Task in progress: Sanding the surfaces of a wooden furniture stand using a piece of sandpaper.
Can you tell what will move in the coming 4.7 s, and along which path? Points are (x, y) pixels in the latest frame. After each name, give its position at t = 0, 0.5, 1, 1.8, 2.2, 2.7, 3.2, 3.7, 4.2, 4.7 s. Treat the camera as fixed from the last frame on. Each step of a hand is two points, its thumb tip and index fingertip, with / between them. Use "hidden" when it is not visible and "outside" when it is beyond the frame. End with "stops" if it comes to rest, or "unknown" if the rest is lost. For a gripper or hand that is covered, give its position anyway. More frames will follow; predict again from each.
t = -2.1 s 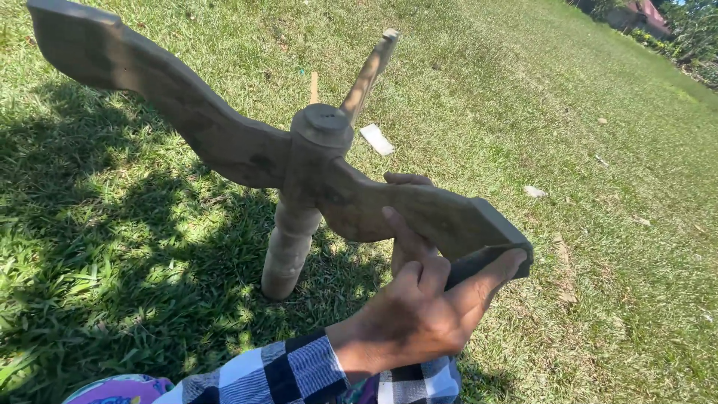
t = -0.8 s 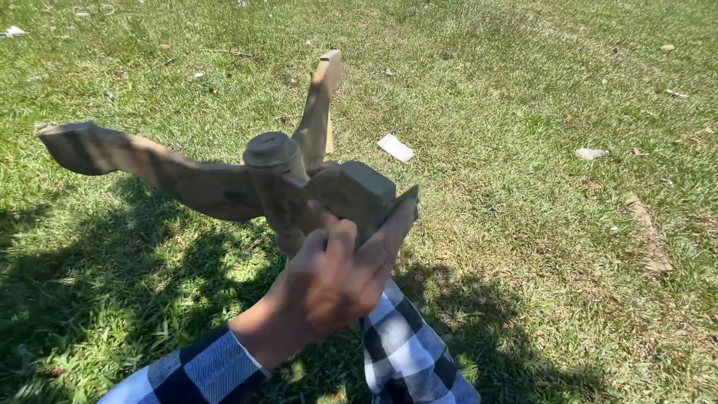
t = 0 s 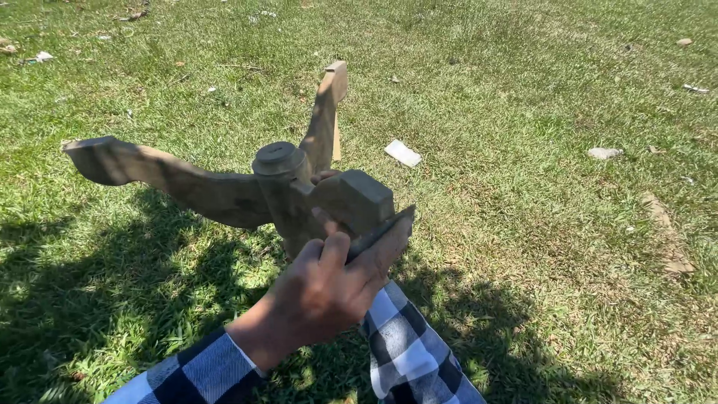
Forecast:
three-legged wooden furniture stand: (289, 203) (284, 201) (285, 204) (282, 200) (279, 204) (284, 199) (273, 206) (263, 205) (267, 202) (257, 208)
folded dark sandpaper: (379, 233) (382, 211) (381, 229) (379, 203) (374, 222) (318, 183) (340, 212) (323, 218) (334, 210) (323, 205)
left hand: (364, 278)/(387, 243) (374, 267)/(386, 230) (373, 284)/(371, 254) (373, 262)/(383, 227) (361, 272)/(364, 250) (280, 214)/(311, 185) (378, 271)/(329, 194) (324, 253)/(315, 210) (347, 249)/(326, 201) (317, 238)/(315, 198)
right hand: (324, 214)/(330, 181) (335, 209)/(335, 214) (366, 227)/(372, 225) (358, 241)/(365, 228) (326, 227)/(329, 209) (318, 226)/(316, 206) (318, 238)/(307, 220) (294, 241)/(281, 212) (302, 243)/(287, 212) (293, 244)/(293, 209)

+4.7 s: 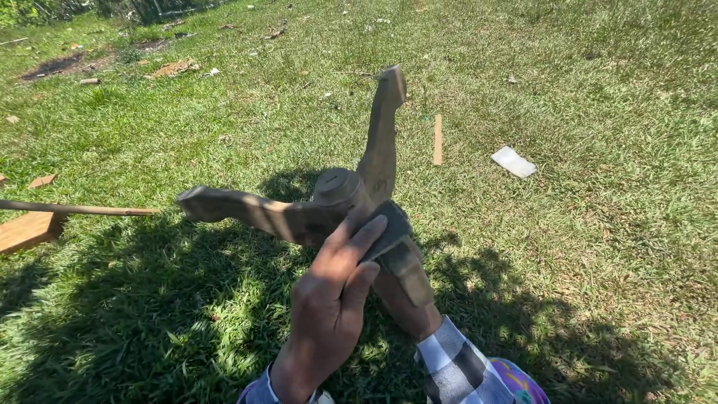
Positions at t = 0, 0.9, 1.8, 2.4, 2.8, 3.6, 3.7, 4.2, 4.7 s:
three-legged wooden furniture stand: (333, 220) (353, 213) (360, 233) (364, 243) (360, 229) (351, 226) (343, 225) (319, 222) (406, 208)
folded dark sandpaper: (384, 230) (367, 263) hidden hidden hidden hidden (250, 225) (448, 221) (464, 210)
left hand: (375, 263)/(377, 222) (411, 337)/(348, 255) unknown
right hand: (362, 258)/(366, 223) (380, 274)/(386, 234) (528, 142)/(580, 100) (555, 140)/(561, 127) (621, 202)/(564, 178) (599, 233)/(520, 224) (590, 225)/(513, 215) (522, 183)/(453, 184) (531, 181)/(465, 176)

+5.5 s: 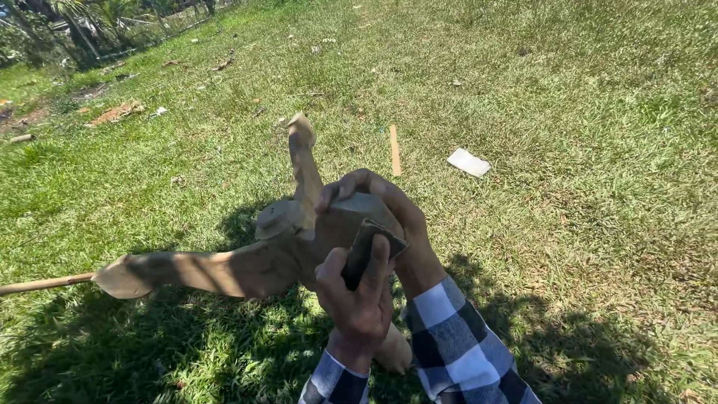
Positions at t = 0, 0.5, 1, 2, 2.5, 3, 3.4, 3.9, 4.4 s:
three-legged wooden furniture stand: (297, 249) (294, 254) (295, 255) (292, 257) (290, 259) stops
folded dark sandpaper: (371, 249) (383, 276) (383, 247) (388, 270) (382, 271) (366, 237) (382, 251) (386, 262) (384, 274)
left hand: (386, 260)/(383, 239) (388, 281)/(392, 262) (400, 263)/(393, 243) (398, 283)/(390, 264) (395, 283)/(392, 265) (386, 259)/(372, 237) (395, 270)/(386, 251) (396, 274)/(387, 255) (397, 279)/(388, 260)
right hand: (379, 179)/(346, 192) (369, 191)/(339, 199) (358, 200)/(334, 210) (370, 198)/(343, 208) (366, 203)/(340, 214) (370, 198)/(341, 211) (365, 200)/(340, 209) (374, 198)/(348, 210) (380, 198)/(351, 212)

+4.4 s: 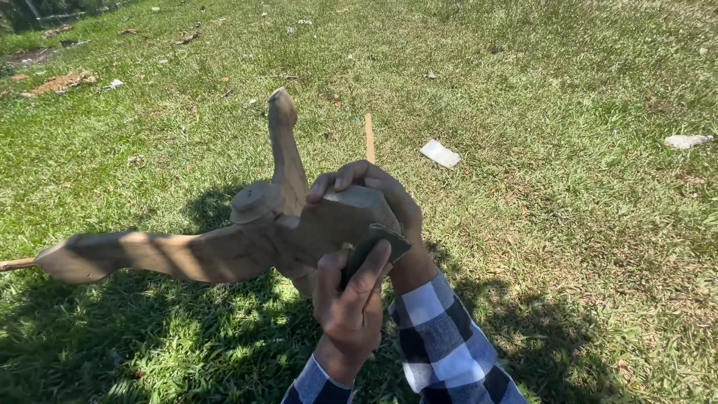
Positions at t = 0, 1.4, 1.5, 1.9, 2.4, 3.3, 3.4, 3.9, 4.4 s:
three-legged wooden furniture stand: (275, 236) (266, 233) (265, 234) (262, 233) (262, 236) (259, 234) (256, 233) stops
folded dark sandpaper: (376, 251) (387, 216) (383, 241) (385, 240) (385, 247) (383, 241) (385, 217) (384, 236) (382, 253)
left hand: (387, 257)/(383, 237) (398, 242)/(395, 218) (393, 251)/(392, 231) (393, 252)/(394, 232) (395, 252)/(395, 233) (390, 253)/(394, 233) (396, 242)/(394, 219) (394, 261)/(388, 239) (380, 257)/(377, 239)
right hand: (375, 174)/(345, 187) (380, 182)/(343, 186) (372, 180)/(340, 190) (379, 183)/(338, 189) (370, 179)/(339, 191) (373, 176)/(341, 188) (373, 178)/(340, 186) (379, 176)/(345, 188) (396, 171)/(357, 187)

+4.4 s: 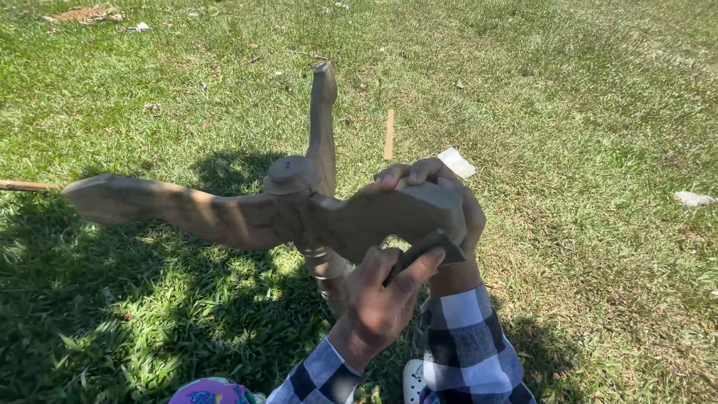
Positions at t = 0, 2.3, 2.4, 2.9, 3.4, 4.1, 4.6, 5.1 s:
three-legged wooden furniture stand: (301, 213) hidden hidden hidden (327, 225) (307, 236) (317, 231) (316, 232)
folded dark sandpaper: (429, 254) (339, 267) (345, 267) (357, 281) (352, 284) (352, 293) (338, 298) (347, 291)
left hand: (422, 258)/(431, 239) (366, 286)/(340, 262) (368, 288)/(341, 264) (370, 297)/(341, 268) (371, 299)/(349, 272) (359, 295)/(351, 282) (329, 302)/(326, 279) (360, 307)/(329, 264)

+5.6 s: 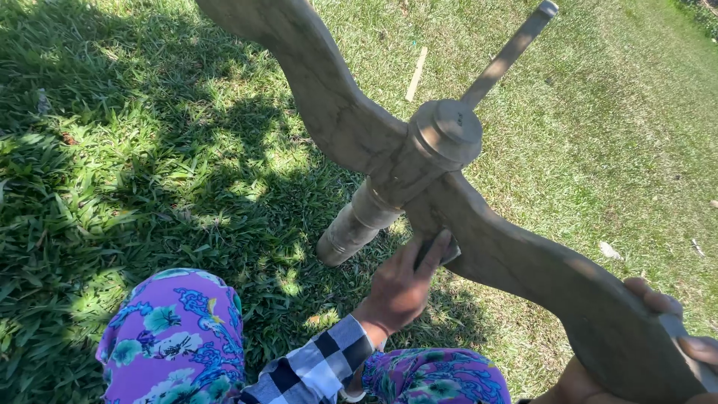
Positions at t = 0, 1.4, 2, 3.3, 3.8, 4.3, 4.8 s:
folded dark sandpaper: (442, 249) (407, 232) (454, 201) (454, 196) (475, 233) (488, 266) (549, 308)
left hand: (419, 267)/(437, 225) (413, 252)/(414, 220) (455, 228)/(459, 191) (460, 226)/(470, 194) (466, 252)/(474, 217) (483, 286)/(491, 252) (527, 319)/(558, 294)
right hand: (662, 317)/(654, 293) (708, 380)/(681, 349) (713, 358)/(656, 332) (704, 367)/(658, 346) (713, 366)/(668, 348) (713, 365)/(660, 341) (713, 361)/(656, 331)

